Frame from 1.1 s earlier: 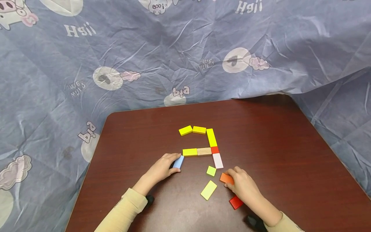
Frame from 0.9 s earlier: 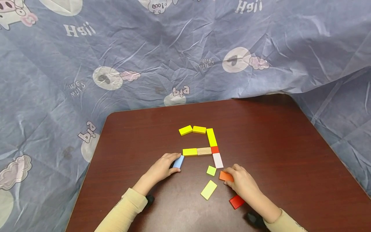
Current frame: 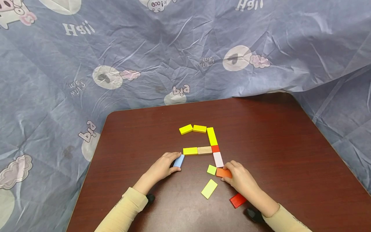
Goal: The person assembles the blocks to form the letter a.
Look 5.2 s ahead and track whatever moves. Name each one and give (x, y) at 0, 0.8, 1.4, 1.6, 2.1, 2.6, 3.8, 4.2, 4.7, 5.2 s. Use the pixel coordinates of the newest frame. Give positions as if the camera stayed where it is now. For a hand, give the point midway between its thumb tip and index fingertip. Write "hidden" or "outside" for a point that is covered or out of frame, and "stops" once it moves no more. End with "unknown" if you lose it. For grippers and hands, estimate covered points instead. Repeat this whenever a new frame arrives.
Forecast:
pale yellow-green rectangular block: (209, 189) (209, 189) (209, 189) (209, 189) (209, 189) (210, 187) (186, 178) (186, 175) stops
left hand: (185, 162) (185, 162) (185, 161) (185, 161) (194, 168) (212, 189) (189, 179) (189, 176) (190, 175) (184, 163)
right hand: (228, 176) (224, 157) (221, 158) stops

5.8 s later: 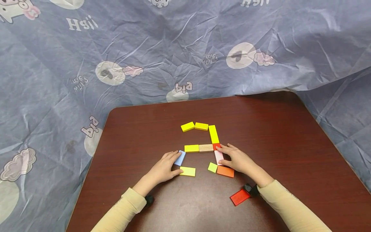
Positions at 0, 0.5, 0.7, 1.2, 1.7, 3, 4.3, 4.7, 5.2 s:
red rectangular block: (240, 197) (240, 197) (240, 197) (240, 197) (239, 197) (204, 179) stops

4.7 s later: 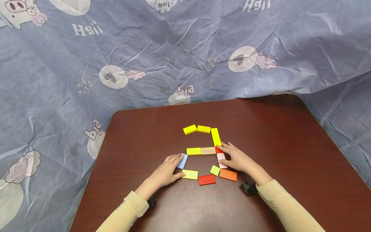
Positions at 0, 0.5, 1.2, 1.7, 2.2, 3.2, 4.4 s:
left hand: (188, 165) (192, 171) (193, 176) (193, 177) (185, 158) stops

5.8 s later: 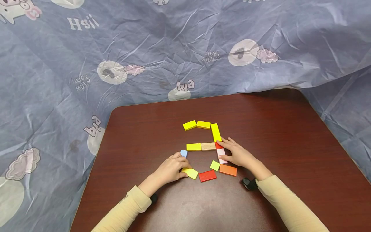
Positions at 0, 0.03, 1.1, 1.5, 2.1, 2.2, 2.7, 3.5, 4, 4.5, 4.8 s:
left hand: (194, 173) (194, 173) (210, 178) (209, 177) (202, 163) (198, 161) (191, 160) (190, 160) unknown

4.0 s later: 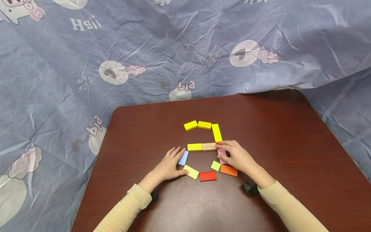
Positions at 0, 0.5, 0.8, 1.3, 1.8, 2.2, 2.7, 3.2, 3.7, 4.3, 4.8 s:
right hand: (222, 152) (218, 165) (218, 166) (218, 166) (219, 168) (220, 168) (221, 168) (221, 169) (222, 167) (236, 173) (238, 173)

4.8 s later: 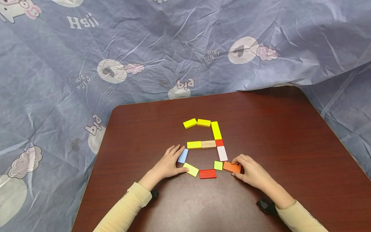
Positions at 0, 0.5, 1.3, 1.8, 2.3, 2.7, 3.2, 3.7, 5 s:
right hand: (237, 170) (237, 171) (221, 166) (220, 167) (220, 167) (219, 168) (213, 176) (212, 175) (221, 167)

